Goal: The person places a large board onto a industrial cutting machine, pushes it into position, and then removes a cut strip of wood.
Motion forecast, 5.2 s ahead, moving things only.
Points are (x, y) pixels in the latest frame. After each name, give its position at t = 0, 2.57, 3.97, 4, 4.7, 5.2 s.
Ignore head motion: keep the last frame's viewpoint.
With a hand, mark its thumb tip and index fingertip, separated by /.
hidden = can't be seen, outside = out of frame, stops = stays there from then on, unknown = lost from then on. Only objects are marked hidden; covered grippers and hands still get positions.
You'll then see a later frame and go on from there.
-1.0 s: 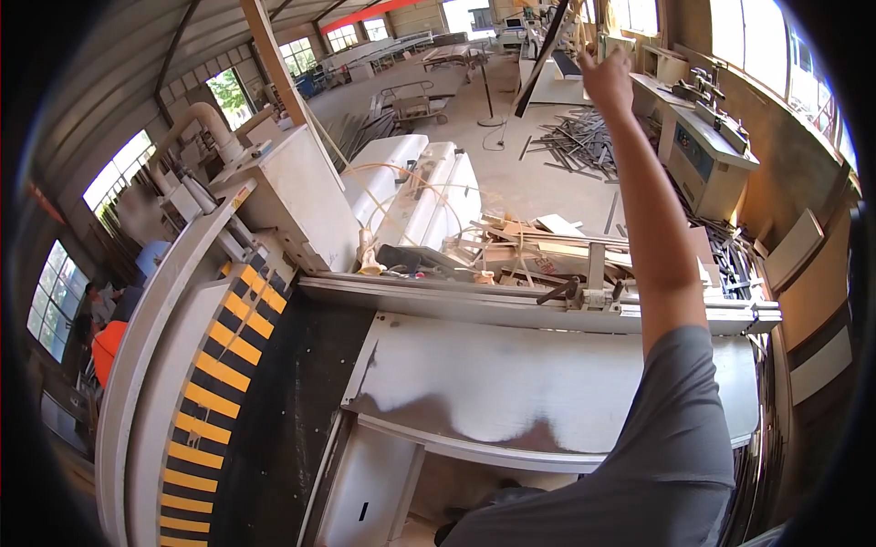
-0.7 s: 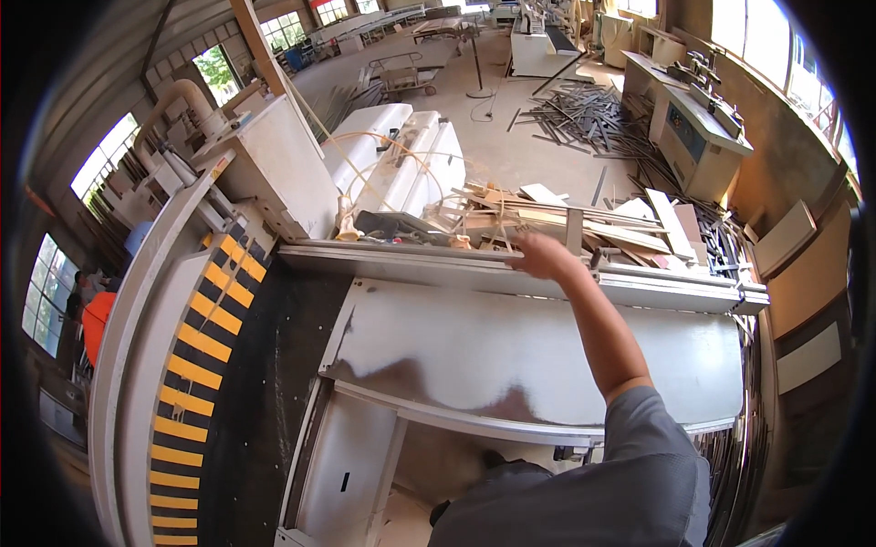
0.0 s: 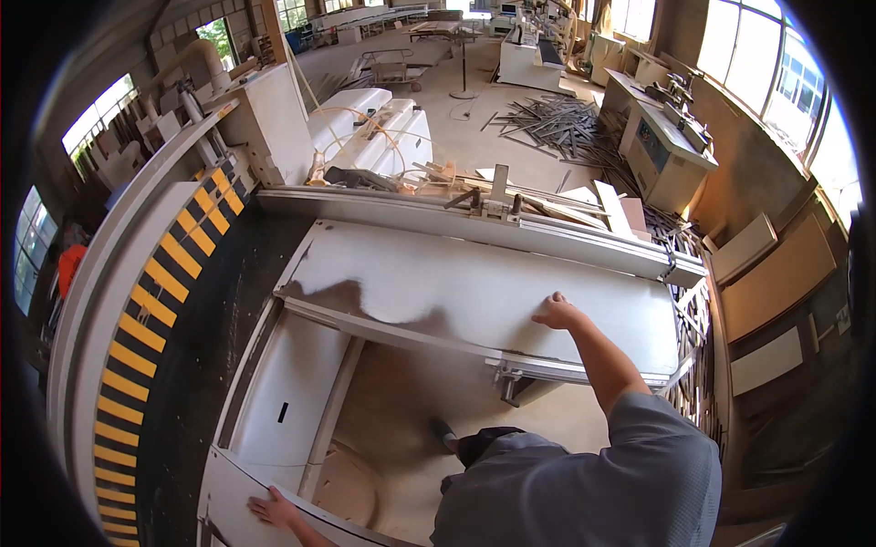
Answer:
left hand: (271, 490)/(250, 502) outside unknown
right hand: (532, 320)/(551, 297) outside outside outside outside outside

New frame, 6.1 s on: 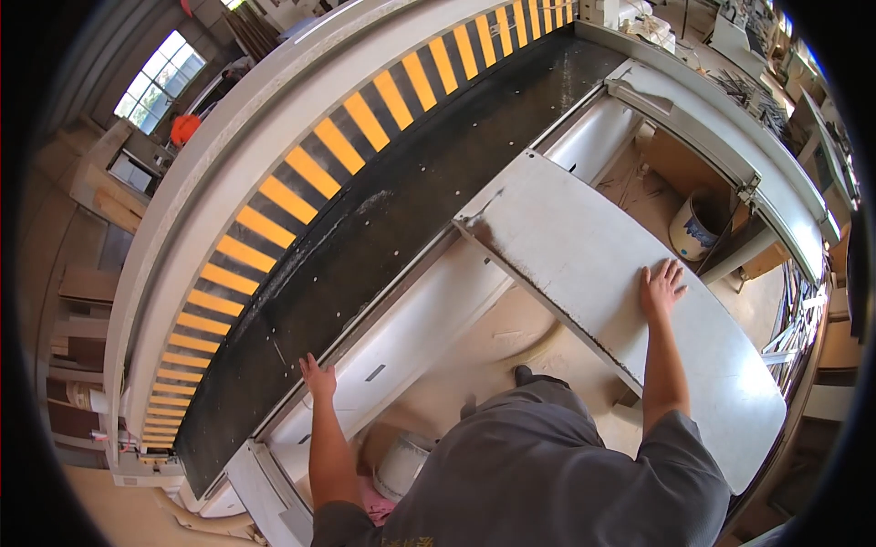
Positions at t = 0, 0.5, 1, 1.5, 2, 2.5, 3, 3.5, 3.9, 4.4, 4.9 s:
left hand: (332, 365)/(307, 351) (328, 361)/(311, 353) (328, 358)/(313, 354) (330, 354)/(315, 354) (330, 355)/(316, 354) (338, 350)/(325, 355) (337, 352)/(326, 355) (339, 352)/(327, 356) (342, 355)/(329, 358) (350, 361)/(332, 353) (361, 362)/(338, 354)
right hand: (648, 270)/(672, 260) (664, 237)/(668, 255) (669, 238)/(670, 256) (670, 241)/(671, 257) (669, 238)/(670, 253) (671, 238)/(673, 253) (669, 236)/(672, 252) (670, 236)/(673, 253) (660, 231)/(666, 238) (563, 185)/(577, 174) (557, 197)/(579, 179)

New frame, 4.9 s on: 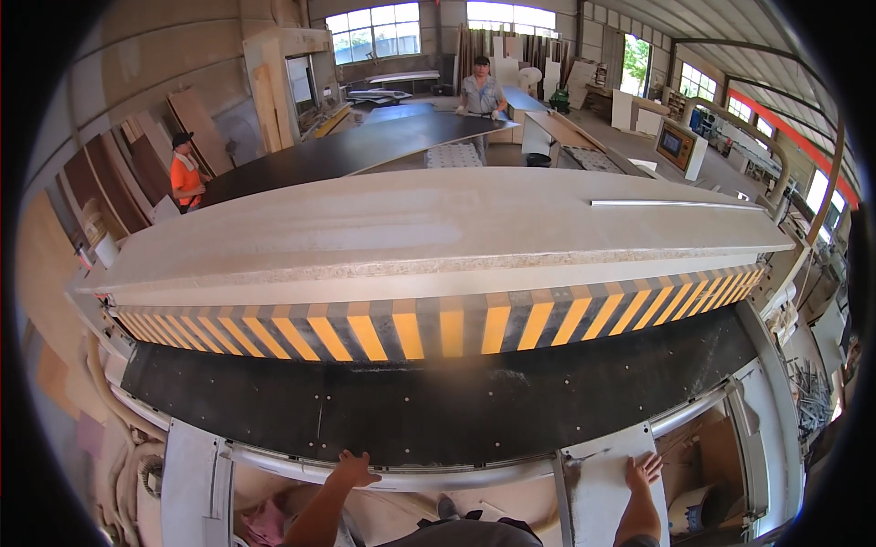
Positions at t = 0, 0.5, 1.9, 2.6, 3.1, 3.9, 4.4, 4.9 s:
left hand: (382, 478)/(364, 450) (379, 473)/(360, 449) (392, 472)/(377, 461) (420, 440)/(399, 412) (450, 428)/(439, 403) unknown
right hand: (631, 458)/(655, 452) (643, 440)/(660, 439) stops

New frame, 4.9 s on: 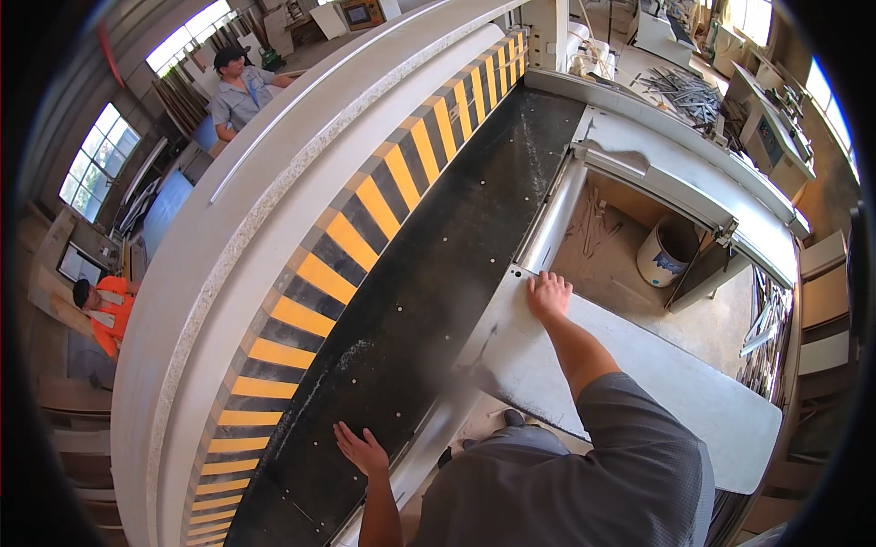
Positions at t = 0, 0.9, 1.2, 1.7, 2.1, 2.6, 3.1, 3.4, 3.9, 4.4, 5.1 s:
left hand: (364, 429)/(340, 422) (365, 427)/(345, 419) (373, 429)/(348, 421) (412, 438)/(383, 431) (443, 468)/(412, 457) outside (485, 545)/(485, 541) outside (453, 529)/(445, 522) (479, 546)/(473, 541) outside
right hand: (532, 277)/(544, 276) (532, 277)/(543, 274) (533, 278)/(544, 271) (537, 279)/(546, 259) (543, 292)/(552, 269) (555, 333)/(563, 308) (546, 377)/(560, 342) (564, 380)/(570, 348) (622, 401)/(645, 374) unknown

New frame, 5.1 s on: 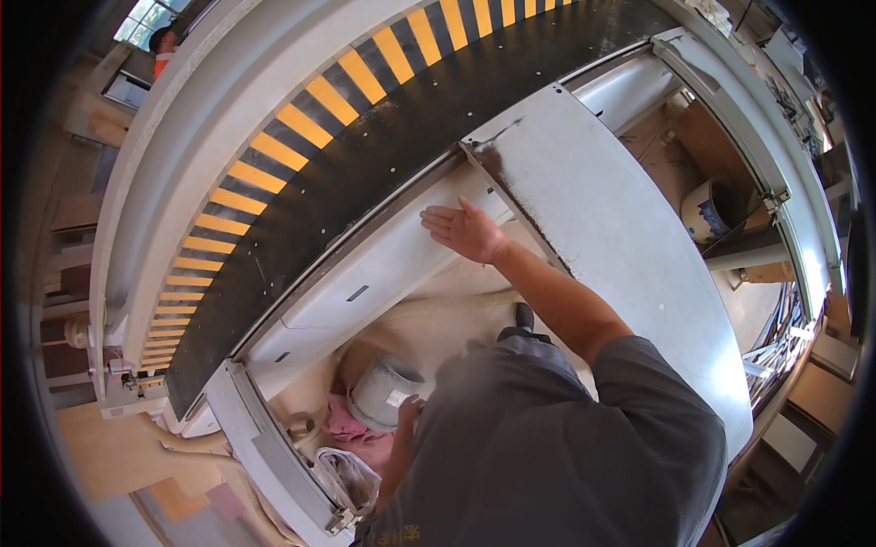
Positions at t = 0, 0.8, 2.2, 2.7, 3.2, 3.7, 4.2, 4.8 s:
left hand: (425, 403)/(425, 398) (411, 380)/(411, 375) (421, 382)/(420, 379) (389, 340)/(372, 328) (379, 181)/(364, 165) (407, 101)/(393, 91) (400, 102)/(382, 96) (424, 154)/(402, 139)
right hand: (459, 195)/(426, 209) (628, 251)/(655, 234) (632, 188)/(654, 176) (616, 170)/(637, 156) (608, 174)/(633, 161) (612, 184)/(635, 169) unknown

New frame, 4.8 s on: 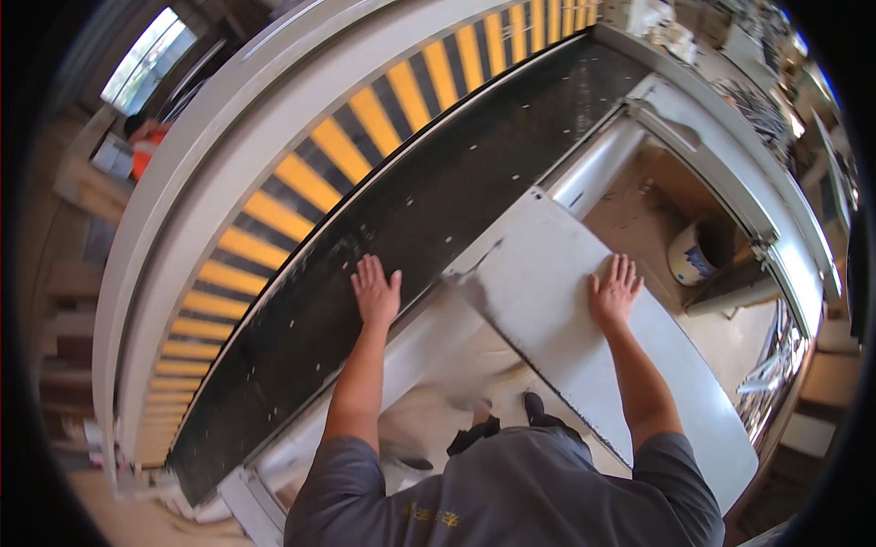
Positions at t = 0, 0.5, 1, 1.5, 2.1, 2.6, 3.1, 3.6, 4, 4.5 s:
left hand: (398, 271)/(373, 255) (411, 309)/(380, 291) (416, 314)/(383, 295) (424, 357)/(402, 339) (430, 468)/(423, 468) (402, 447)/(401, 451) (431, 478)/(435, 478) (426, 466)/(430, 466) (420, 458)/(410, 456) (300, 388)/(276, 391)

